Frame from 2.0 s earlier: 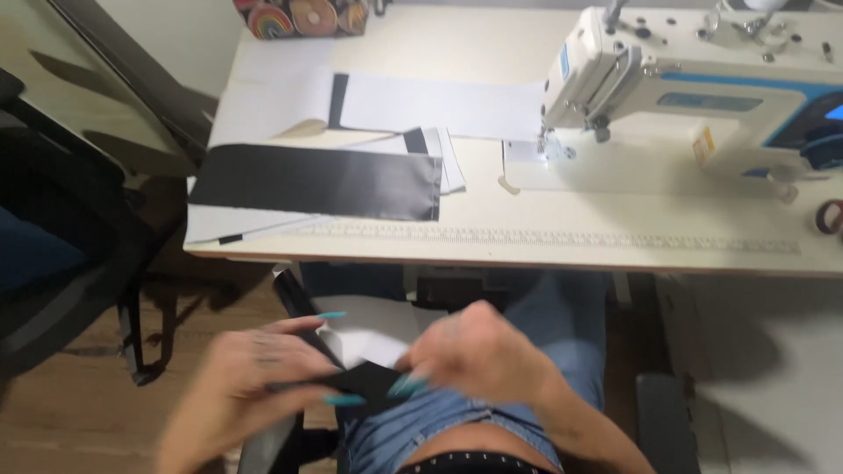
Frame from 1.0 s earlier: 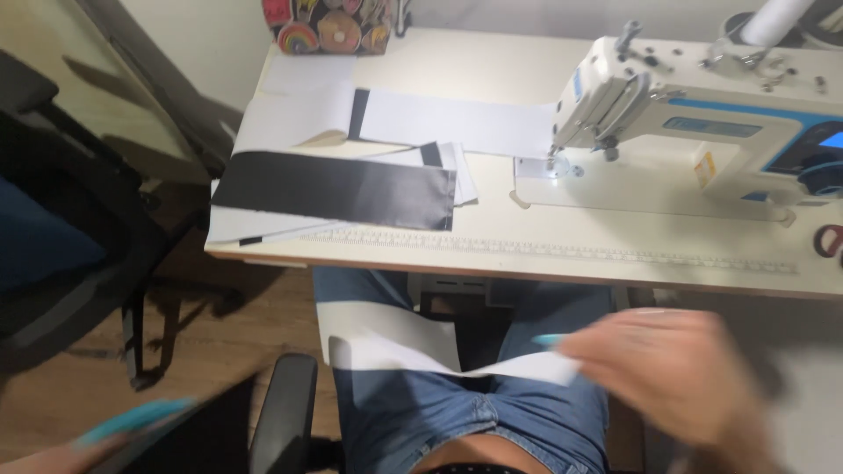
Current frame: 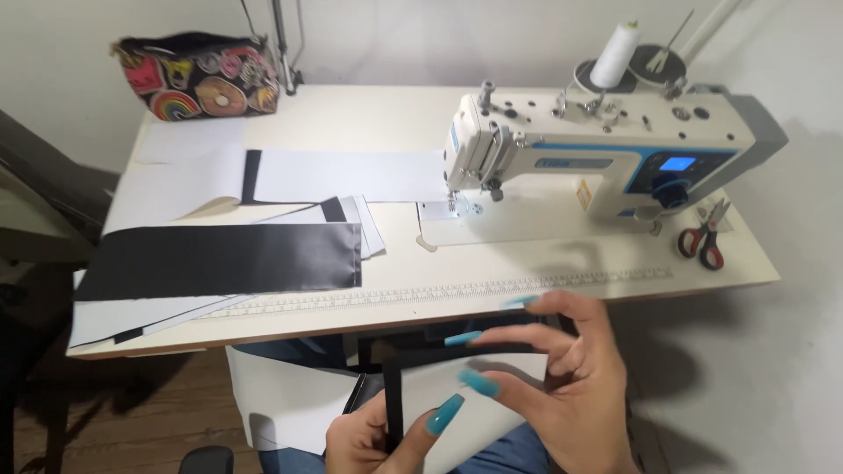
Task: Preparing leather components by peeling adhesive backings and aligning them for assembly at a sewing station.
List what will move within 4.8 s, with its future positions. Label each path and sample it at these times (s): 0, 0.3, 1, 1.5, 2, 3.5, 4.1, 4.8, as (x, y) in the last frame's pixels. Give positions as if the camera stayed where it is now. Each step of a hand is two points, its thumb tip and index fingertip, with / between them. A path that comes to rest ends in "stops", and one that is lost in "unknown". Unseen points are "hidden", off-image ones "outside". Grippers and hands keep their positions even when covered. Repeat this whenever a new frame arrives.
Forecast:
black leather strip with white panel sewn on: (393, 382) (405, 375) (411, 378) (408, 381) (407, 379) (409, 379) (407, 382) (414, 388)
white leather strip: (468, 408) (471, 407) (487, 407) (488, 415) (487, 411) (489, 404) (490, 407) (508, 420)
left hand: (445, 405)/(439, 380) (449, 399)/(457, 383) (461, 411)/(448, 429) (461, 418)/(436, 448) (456, 411)/(463, 406) (456, 406)/(454, 407) (453, 410)/(455, 403) (483, 416)/(489, 404)
right hand: (480, 374)/(523, 322) (502, 385)/(496, 366) (516, 387)/(509, 392) (517, 386)/(509, 392) (522, 384)/(513, 401) (534, 377)/(521, 417) (536, 375)/(521, 415) (506, 385)/(521, 384)

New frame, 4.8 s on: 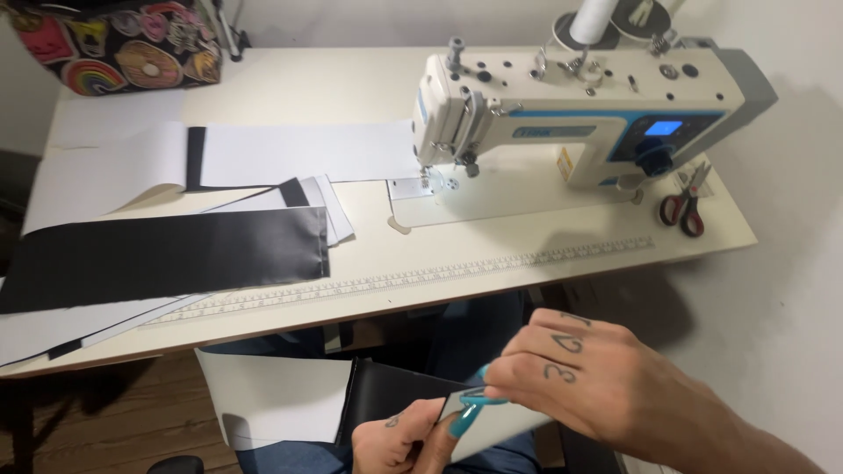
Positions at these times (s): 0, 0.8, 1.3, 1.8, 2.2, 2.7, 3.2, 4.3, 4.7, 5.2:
black leather strip with white panel sewn on: (386, 392) (94, 318) (184, 241) (182, 242) (185, 231) (189, 226) (192, 229) (180, 246) stops
white leather strip: (490, 424) (323, 274) (324, 232) (325, 224) (322, 221) (317, 225) (318, 228) (303, 233) stops
left hand: (463, 412)/(470, 398) (175, 247)/(142, 261) (222, 219)/(175, 203) (228, 207)/(213, 215) (225, 204)/(206, 217) (392, 268)/(407, 214) (400, 251)/(415, 220) (399, 251)/(420, 228) (398, 254)/(419, 232) (398, 246)/(421, 224)
right hand: (487, 391)/(504, 388) (497, 218)/(496, 213) (444, 202)/(444, 199) (442, 202)/(443, 200) (436, 197)/(448, 191) (434, 189)/(455, 185) (436, 189)/(454, 194) (439, 269)/(433, 244) stops

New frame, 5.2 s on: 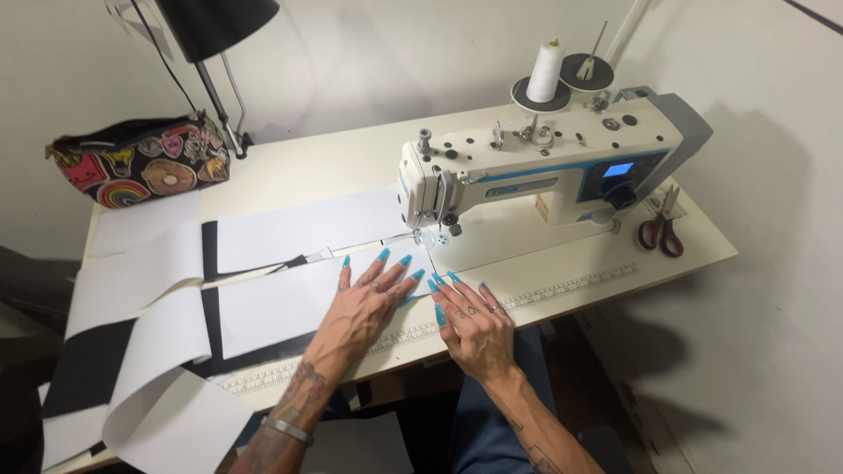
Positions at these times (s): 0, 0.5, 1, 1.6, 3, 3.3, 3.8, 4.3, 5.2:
black leather strip with white panel sewn on: (211, 325) (212, 318) (211, 314) (214, 313) (220, 294) (221, 296) (231, 285) (238, 286) (222, 294)
white leather strip: (320, 300) (320, 290) (320, 289) (322, 289) (325, 269) (326, 273) (331, 265) (336, 263) (320, 270)
left hand: (401, 300)/(420, 276) (398, 297)/(418, 274) (399, 285)/(417, 266) (400, 297)/(418, 271) (396, 280)/(418, 258) (393, 281)/(400, 262) (407, 273)/(408, 260) (407, 279)/(411, 262) (399, 273)/(408, 253)
right hand: (442, 317)/(432, 295) (484, 276)/(493, 259) (571, 238)/(575, 246) (573, 245)/(577, 242) (477, 294)/(474, 272) (480, 291)/(481, 266) (453, 288)/(454, 263) (434, 293)/(427, 258) (432, 301)/(425, 269)

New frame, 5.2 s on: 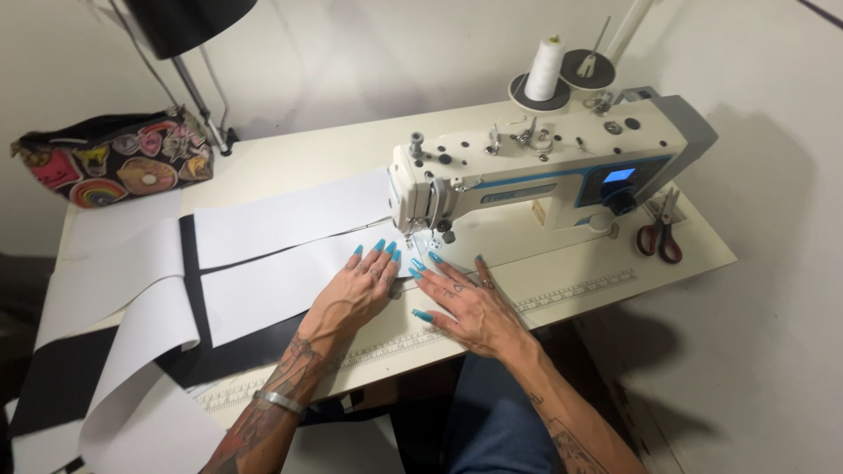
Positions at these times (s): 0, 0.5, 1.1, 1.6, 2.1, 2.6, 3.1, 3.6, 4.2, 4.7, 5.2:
black leather strip with white panel sewn on: (196, 312) (195, 290) (200, 292) (200, 288) (197, 287) (195, 286) (203, 302) (188, 290) (188, 290) (182, 283) (181, 259)
white leather strip: (303, 284) (303, 266) (304, 264) (302, 260) (299, 260) (296, 256) (300, 264) (306, 247) stops
black leather strip with white panel sewn on: (217, 361) (217, 361) (217, 361) (217, 361) (217, 361) (217, 361) (217, 361) (217, 361) (217, 361) (217, 361) (176, 343)
left hand: (388, 283)/(397, 262) (384, 273)/(389, 255) (376, 266)/(387, 243) (376, 254)/(385, 232) (376, 260)/(386, 238) (373, 252)/(381, 231) (337, 243)/(358, 229) (203, 403)/(192, 382) (229, 375)/(209, 334) (11, 322)/(10, 310) (17, 343)/outside
right hand: (420, 316)/(414, 281) (453, 312)/(448, 276) (567, 256)/(595, 226) (569, 260)/(593, 233) (568, 257)/(594, 225) (563, 262)/(604, 225) (558, 272)/(600, 234) (449, 420)/(439, 398) outside/(357, 451) (301, 334)/(295, 319) (281, 325)/(277, 269)

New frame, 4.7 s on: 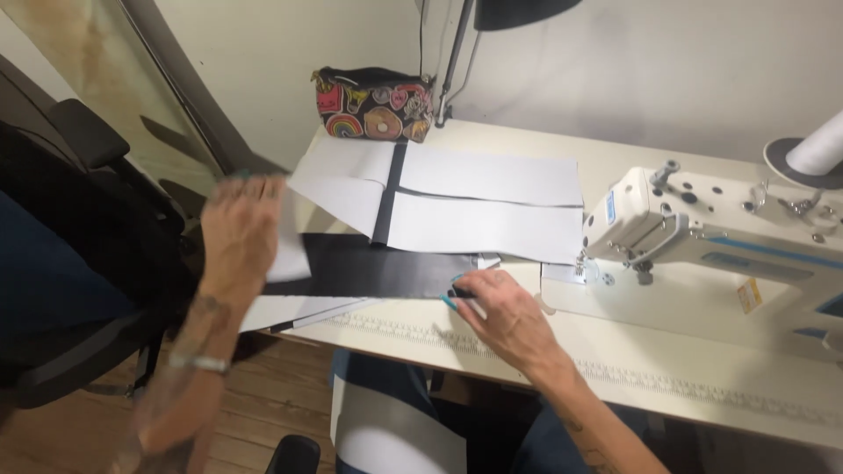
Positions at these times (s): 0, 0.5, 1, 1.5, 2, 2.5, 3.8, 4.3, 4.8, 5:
black leather strip with white panel sewn on: (379, 217) (383, 198) (387, 209) stops
black leather strip with white panel sewn on: (362, 269) (363, 263) (364, 273) (392, 276) (368, 277) (336, 267) (493, 441) (622, 424) outside (583, 391)
white leather strip: (398, 432) (398, 432) (398, 432) (398, 432) (398, 432) (400, 438) outside outside outside (533, 454)
left hand: (280, 197)/(281, 188) (269, 213)/(254, 200) (247, 271)/(241, 265) (264, 249)/(262, 253) (245, 251)/(245, 242) (216, 229)/(214, 232) (456, 448)/(478, 429) outside (743, 453)/(765, 449) (544, 393)/(551, 380)
right hand: (458, 302)/(457, 287) (443, 286)/(457, 237) (455, 293)/(473, 284) (496, 298)/(499, 290) (463, 423)/(464, 405) (450, 465)/(460, 433) outside unknown

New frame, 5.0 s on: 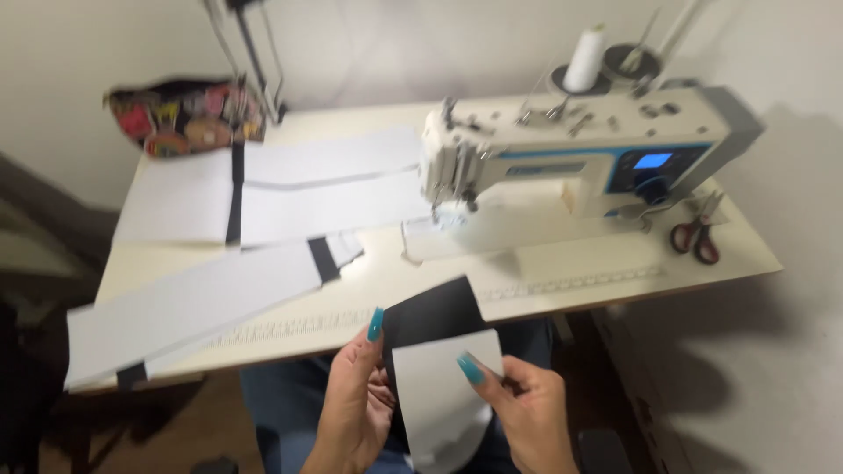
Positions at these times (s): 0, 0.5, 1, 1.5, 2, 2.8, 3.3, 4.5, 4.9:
black leather strip with white panel sewn on: (432, 316) (407, 352) (405, 353) (403, 328) (402, 363) (427, 352) (430, 365) (418, 376) (412, 367)
white leather strip: (445, 395) (423, 387) (413, 376) (402, 364) (422, 386) (431, 378) (431, 389) hidden (431, 404)
left hand: (390, 328)/(403, 316) (377, 368)/(401, 377) (374, 378)/(389, 392) (392, 373)/(409, 367) (419, 388)/(426, 382) (411, 380)/(425, 376) (413, 386)/(413, 388) (400, 407)/(403, 387) (390, 399)/(397, 398)
right hand: (467, 367)/(510, 404) (443, 378)/(445, 392) unknown

